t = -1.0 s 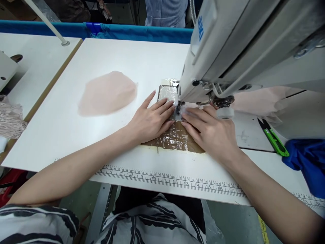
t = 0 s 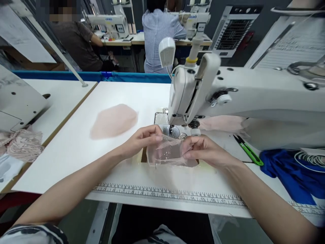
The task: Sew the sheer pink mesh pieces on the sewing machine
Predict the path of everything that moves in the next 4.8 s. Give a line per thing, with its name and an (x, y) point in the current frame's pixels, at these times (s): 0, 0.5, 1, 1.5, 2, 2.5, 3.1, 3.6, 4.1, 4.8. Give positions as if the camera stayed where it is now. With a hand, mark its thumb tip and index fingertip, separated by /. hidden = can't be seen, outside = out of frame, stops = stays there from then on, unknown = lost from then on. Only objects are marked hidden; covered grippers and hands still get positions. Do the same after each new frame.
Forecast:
sheer pink mesh piece: (172, 157) (179, 166) (172, 164) (123, 159) (107, 119) (106, 121) (112, 120) (115, 122) stops
sheer pink mesh piece: hidden hidden hidden hidden hidden hidden hidden hidden (207, 120) (193, 189)
left hand: (163, 139)/(158, 142) outside (159, 161)/(164, 148) (107, 134)/(116, 129) (113, 103)/(117, 101) (99, 113)/(103, 102) (105, 114)/(109, 110) (107, 115)/(109, 111) unknown
right hand: (183, 155)/(182, 155) (183, 141)/(175, 150) (182, 150)/(173, 149) (152, 157)/(142, 149) (125, 120)/(130, 104) (127, 122)/(130, 106) (141, 122)/(137, 115) (209, 139)/(199, 134) (223, 113)/(220, 117) (170, 165)/(194, 175)

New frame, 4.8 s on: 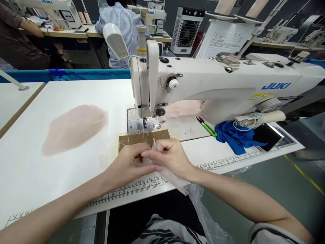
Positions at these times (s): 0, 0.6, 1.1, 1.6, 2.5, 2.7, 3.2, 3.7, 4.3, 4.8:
sheer pink mesh piece: (168, 169) (136, 171) (151, 163) (159, 166) (151, 166) (146, 162) (146, 158) stops
sheer pink mesh piece: (174, 178) (171, 167) (171, 155) (231, 151) (207, 128) stops
left hand: (161, 166)/(150, 165) (141, 141)/(144, 147) (141, 150)/(146, 143) (159, 143)/(158, 146) (137, 151)/(144, 146) (142, 141)/(138, 139) (142, 140)/(144, 142) (141, 140)/(143, 141) (141, 139)/(144, 139) (142, 140)/(140, 142)
right hand: (143, 155)/(167, 157) (141, 132)/(150, 151) (170, 125)/(171, 129) (207, 137)/(209, 140) (141, 134)/(144, 141) (139, 131)/(142, 137) (147, 136)/(146, 138) (146, 140)/(145, 139) (147, 140)/(145, 139) (147, 140)/(143, 142)

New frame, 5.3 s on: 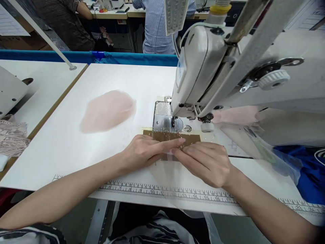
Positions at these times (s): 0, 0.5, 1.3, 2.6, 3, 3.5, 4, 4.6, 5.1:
sheer pink mesh piece: (170, 168) (171, 168) (175, 164) (174, 152) (174, 151) (175, 148) (176, 147) (176, 146) (177, 143)
left hand: (168, 148)/(179, 142) (170, 150)/(169, 149) (171, 151)/(173, 144) (172, 144)/(175, 133) (171, 146)/(175, 133) (171, 145)/(175, 133) (172, 144)/(175, 132) (172, 142)/(175, 129) (170, 155)/(168, 153)
right hand: (179, 152)/(173, 157) (180, 155)/(176, 158) (176, 134)/(175, 136) (188, 137)/(175, 128) (187, 137)/(177, 127) (188, 137)/(178, 127) (187, 136)/(178, 126) (186, 134)/(178, 123) (190, 160)/(193, 166)

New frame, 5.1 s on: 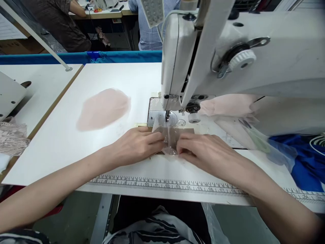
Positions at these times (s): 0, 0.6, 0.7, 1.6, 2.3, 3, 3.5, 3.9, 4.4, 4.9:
sheer pink mesh piece: (170, 137) (170, 126) (171, 126) (169, 137) (170, 127) (169, 124) (167, 129) (169, 129) (168, 124) (166, 125)
left hand: (162, 148)/(161, 147) (163, 127)/(162, 134) (164, 128)/(159, 136) (161, 148)/(169, 141) (162, 132)/(171, 125) (163, 127)/(167, 126) (164, 133)/(169, 132) (162, 136)/(170, 131) (162, 129)/(170, 125) (159, 133)/(168, 131)
right hand: (183, 153)/(186, 158) (183, 125)/(175, 128) (184, 125)/(176, 126) (181, 139)/(173, 144) (178, 127)/(173, 128) (173, 123)/(174, 125) (174, 133)/(171, 136) (175, 132)/(172, 137) (174, 128)/(171, 129) (175, 130)/(170, 131)

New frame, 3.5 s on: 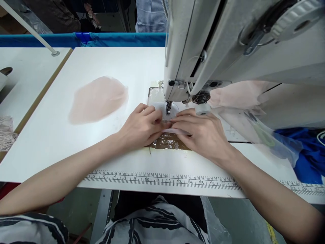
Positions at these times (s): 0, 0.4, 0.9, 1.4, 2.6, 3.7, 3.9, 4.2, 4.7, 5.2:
sheer pink mesh piece: (169, 122) (171, 122) (169, 116) (167, 117) (168, 112) (169, 112) (168, 111) (168, 112) (165, 112) (165, 120)
left hand: (164, 126)/(170, 125) (163, 129)/(171, 124) (163, 122)/(171, 117) (160, 126)/(170, 124) (161, 118)/(169, 117) (162, 118)/(169, 115) (161, 118)/(168, 113) (161, 119)/(167, 113) (165, 125)/(159, 117) (160, 122)/(163, 121)
right hand: (175, 126)/(173, 129) (177, 125)/(173, 130) (176, 121)/(172, 122) (176, 123)/(171, 124) (175, 118)/(170, 117) (179, 116)/(174, 120) (179, 116)/(175, 119) (181, 116)/(175, 119) (181, 122)/(167, 122) (176, 133)/(169, 134)

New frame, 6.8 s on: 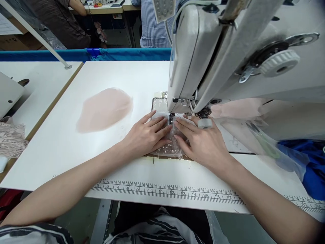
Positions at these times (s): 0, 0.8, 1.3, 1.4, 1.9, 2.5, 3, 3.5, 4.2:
sheer pink mesh piece: (172, 136) (172, 134) (171, 133) (171, 133) (171, 130) (170, 125) (170, 121) (170, 115) (168, 110)
left hand: (170, 140)/(172, 126) (167, 141)/(172, 130) (164, 139)/(170, 134) (165, 139)/(170, 133) (164, 137)/(170, 129) (163, 135)/(170, 129) (165, 139)/(171, 132) (169, 143)/(169, 131) (169, 134)/(169, 120)
right hand: (177, 134)/(176, 121) (181, 137)/(175, 139) (182, 138)/(174, 142) (182, 138)/(174, 142) (180, 137)/(174, 139) (180, 136)/(173, 136) (178, 135)/(172, 135) (181, 136)/(173, 131) (183, 131)/(174, 125)

